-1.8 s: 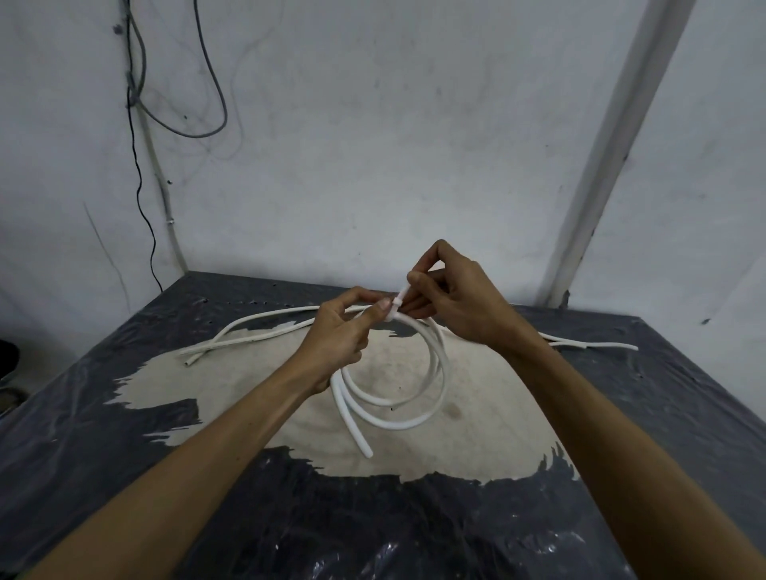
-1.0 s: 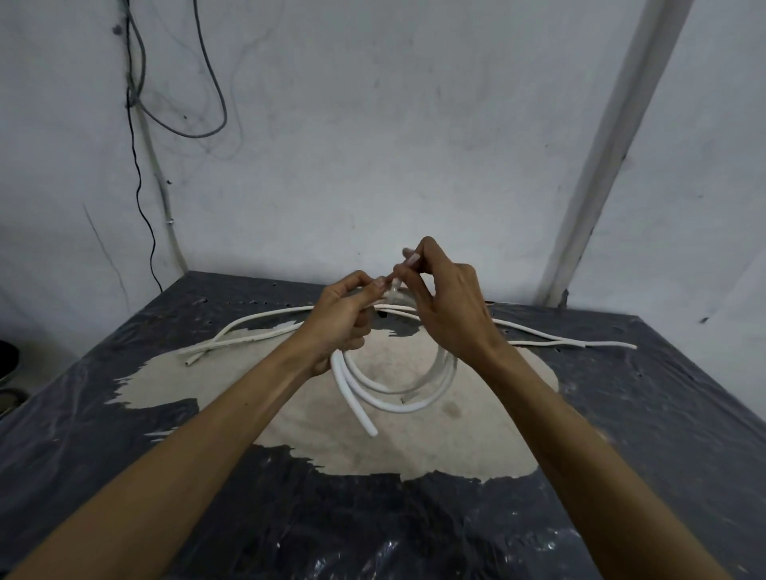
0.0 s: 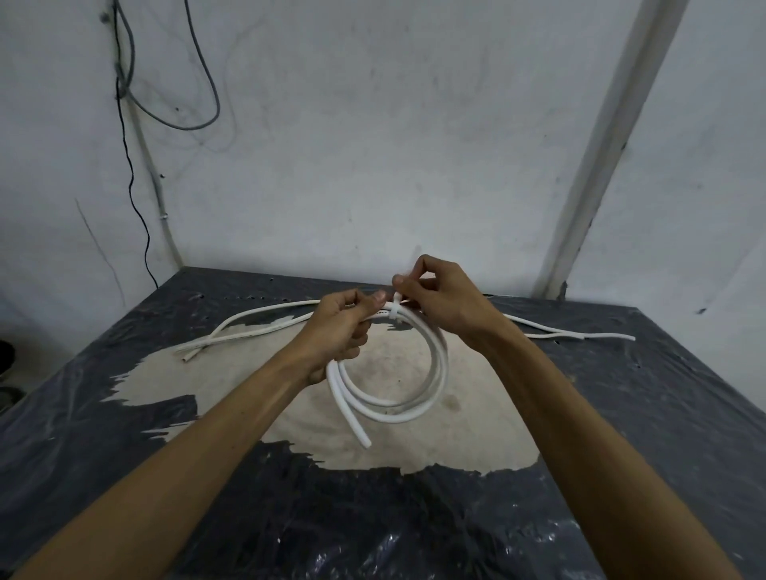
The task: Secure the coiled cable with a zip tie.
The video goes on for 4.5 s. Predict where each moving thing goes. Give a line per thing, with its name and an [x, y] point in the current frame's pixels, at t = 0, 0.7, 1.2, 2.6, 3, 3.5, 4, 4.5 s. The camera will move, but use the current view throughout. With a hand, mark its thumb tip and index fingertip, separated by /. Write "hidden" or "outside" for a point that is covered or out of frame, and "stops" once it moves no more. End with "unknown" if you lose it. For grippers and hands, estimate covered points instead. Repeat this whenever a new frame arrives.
coiled white cable: [388, 371] [377, 348] [387, 314] [383, 285] [378, 282] [374, 284] [357, 271] [352, 264]
white zip tie: [396, 304] [373, 281] [383, 259] [387, 249] [381, 243] [373, 235] [344, 218] [335, 214]
left hand: [383, 293]/[371, 313] [361, 275]/[352, 294] [341, 258]/[366, 274] [353, 266]/[358, 285] [347, 266]/[353, 281] [342, 283]/[343, 282] [325, 282]/[329, 272] [325, 281]/[328, 270]
right hand: [395, 278]/[409, 292] [402, 286]/[390, 309] [419, 255]/[407, 283] [394, 336]/[420, 236] [400, 312]/[413, 240] [401, 321]/[399, 237] [384, 311]/[397, 264] [383, 298]/[382, 281]

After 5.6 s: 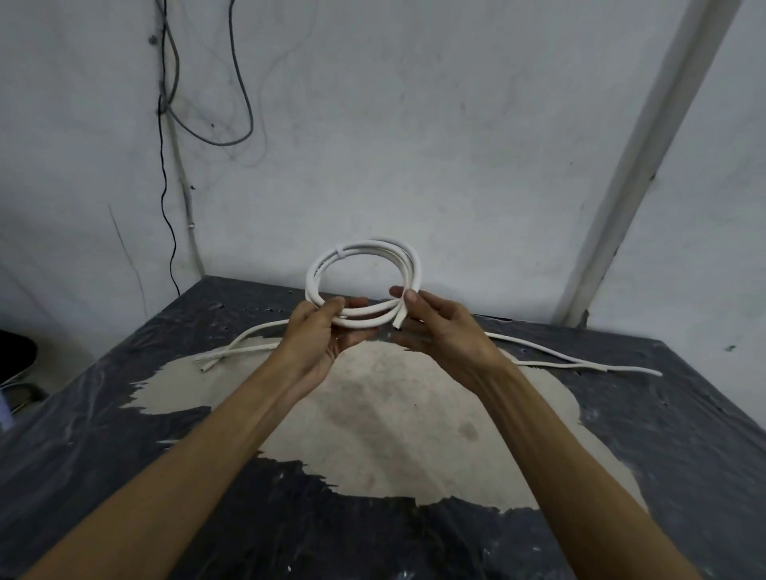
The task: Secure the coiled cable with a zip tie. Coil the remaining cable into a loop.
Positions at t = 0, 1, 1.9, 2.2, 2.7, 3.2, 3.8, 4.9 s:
coiled white cable: [363, 285] [274, 326] [144, 370] [157, 370] [130, 369] stops
white cable: [249, 349] [249, 349] [249, 349] [249, 349] [315, 301] [317, 282] [434, 342] [442, 239]
white zip tie: [340, 251] [272, 292] [163, 337] [167, 335] [171, 335] stops
left hand: [342, 301]/[363, 310] [255, 331]/[262, 333] [107, 363]/[100, 369] [115, 356]/[110, 351] [218, 332]/[209, 331] [239, 254]/[250, 258] [267, 165]/[300, 219] [363, 329]/[352, 369]
right hand: [404, 294]/[387, 296] [316, 331]/[310, 342] [158, 377]/[200, 386] [208, 343]/[232, 364] [290, 350]/[288, 346] [328, 296]/[319, 284] [391, 345]/[396, 353] [408, 252]/[444, 213]

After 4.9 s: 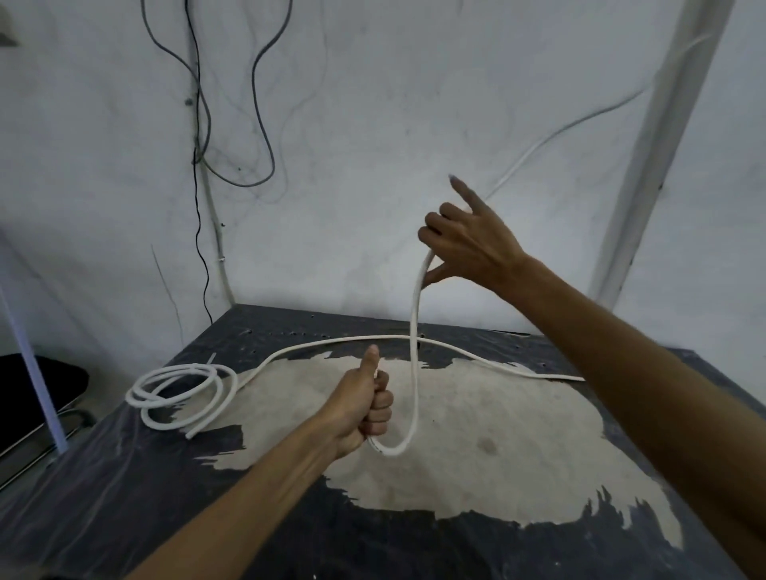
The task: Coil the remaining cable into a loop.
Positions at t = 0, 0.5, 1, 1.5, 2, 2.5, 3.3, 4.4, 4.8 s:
white cable: [429, 263] [452, 265] [473, 272] [424, 213] [376, 300] [370, 304] [339, 295] [369, 334] [351, 338]
left hand: [376, 347]/[367, 384] [316, 299]/[311, 349] [296, 289]/[286, 331] [332, 277]/[335, 309] [320, 260]/[329, 288] [315, 268]/[322, 291] [276, 225]/[282, 254] [349, 283]/[351, 316] [345, 286]/[344, 323]
right hand: [416, 273]/[447, 236] [438, 276]/[480, 271] [488, 267]/[544, 278] [438, 223]/[427, 248] [384, 319]/[379, 310] [397, 342]/[383, 330] [436, 328]/[449, 338] [386, 283]/[380, 290] [376, 291]/[381, 322]

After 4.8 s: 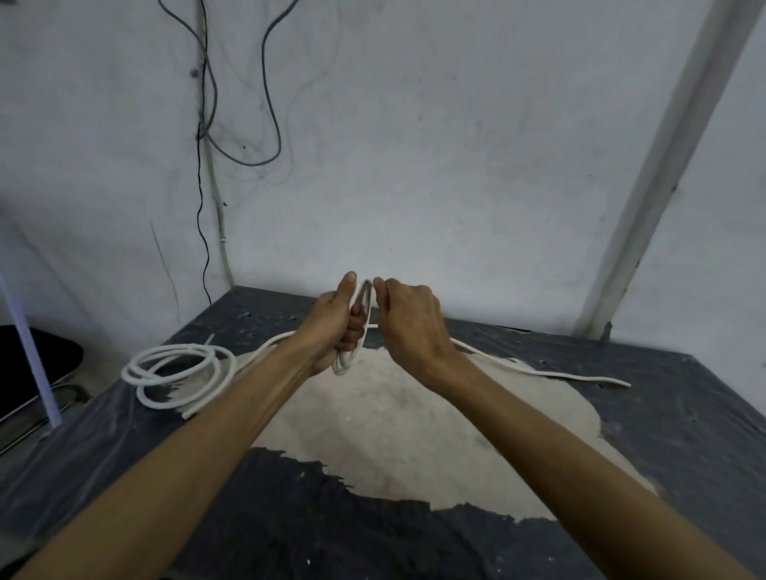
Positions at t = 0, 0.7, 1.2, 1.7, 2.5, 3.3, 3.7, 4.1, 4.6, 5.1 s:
white cable: [357, 325] [354, 326] [349, 308] [331, 306] [356, 295] [380, 291] [391, 301] [384, 302] stops
left hand: [351, 272]/[348, 310] [344, 282]/[372, 309] [341, 287]/[364, 305] [292, 261]/[322, 277] [315, 257]/[322, 277] [333, 247]/[348, 279] [354, 260]/[366, 290] [350, 258]/[356, 292] [360, 258]/[353, 281] [340, 235]/[349, 273]
right hand: [383, 279]/[386, 311] [355, 314]/[356, 295] [363, 317]/[357, 290] [344, 342]/[359, 352] [392, 345]/[406, 349] [393, 289]/[410, 301] [416, 303]/[416, 279] [417, 264]/[406, 266] [422, 260]/[400, 277] [403, 297]/[401, 305]

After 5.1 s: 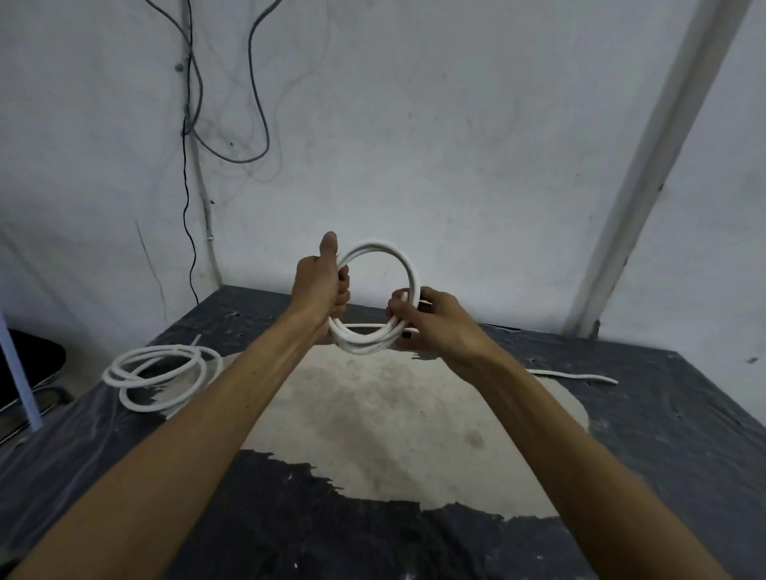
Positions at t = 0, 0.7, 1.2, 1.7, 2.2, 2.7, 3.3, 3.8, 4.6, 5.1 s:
white cable: [373, 298] [390, 344] [405, 352] [430, 329] [429, 322] [440, 331] [452, 353] [489, 356] [597, 406] [608, 412]
left hand: [327, 234]/[337, 273] [375, 255]/[387, 276] [390, 248]/[395, 273] [419, 276]/[410, 312] [425, 263]/[397, 287] [443, 272]/[415, 294] [461, 293]/[432, 310] [467, 305]/[474, 337] [580, 344]/[569, 369] [584, 355]/[579, 375]
right hand: [392, 298]/[390, 305] [408, 282]/[401, 304] [414, 285]/[410, 325] [466, 300]/[459, 314] [477, 274]/[447, 305] [453, 297]/[483, 309] [482, 291]/[467, 343] [540, 300]/[517, 350] [659, 360]/[605, 383] outside

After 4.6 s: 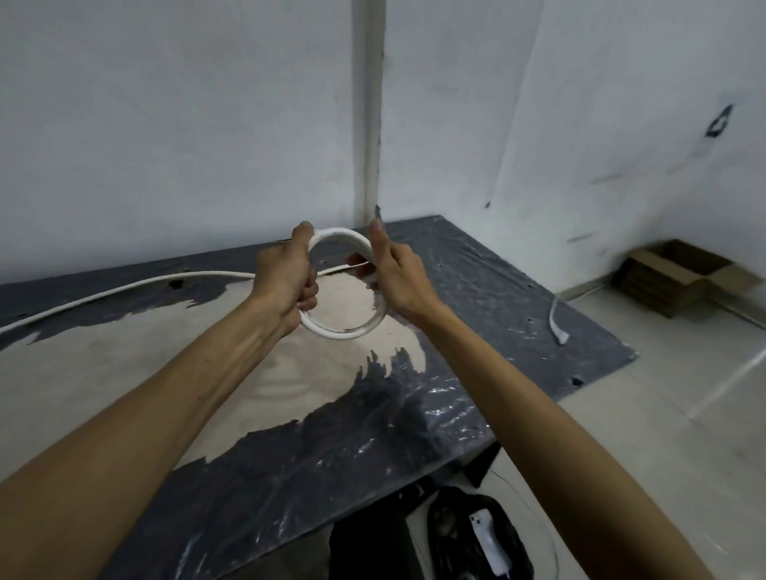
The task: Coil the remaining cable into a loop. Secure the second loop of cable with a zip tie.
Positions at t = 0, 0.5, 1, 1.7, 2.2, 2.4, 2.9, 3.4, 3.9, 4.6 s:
white cable: [341, 283] [358, 284] [341, 291] [241, 287] [133, 287] [125, 300] [127, 313] [136, 315] [160, 329] [148, 337]
white zip tie: [553, 321] [553, 321] [557, 306] [289, 232] [91, 268] [20, 235] [37, 243] [78, 236] [95, 253] [90, 250]
left hand: [310, 229]/[300, 258] [325, 239]/[321, 260] [309, 241]/[302, 267] [190, 234]/[195, 266] [35, 242]/[64, 272] [59, 246]/[85, 274] [61, 229]/[103, 231] [76, 237]/[107, 249] [94, 258]/[129, 261] [103, 256]/[137, 261]
right hand: [376, 221]/[350, 259] [553, 316]/[566, 313] [552, 314]/[560, 319] [329, 256]/[328, 256] [187, 269]/[188, 278] [134, 234]/[140, 258] [112, 250]/[114, 245] [119, 229]/[138, 216] [131, 240]/[135, 226] [127, 235]/[133, 220]

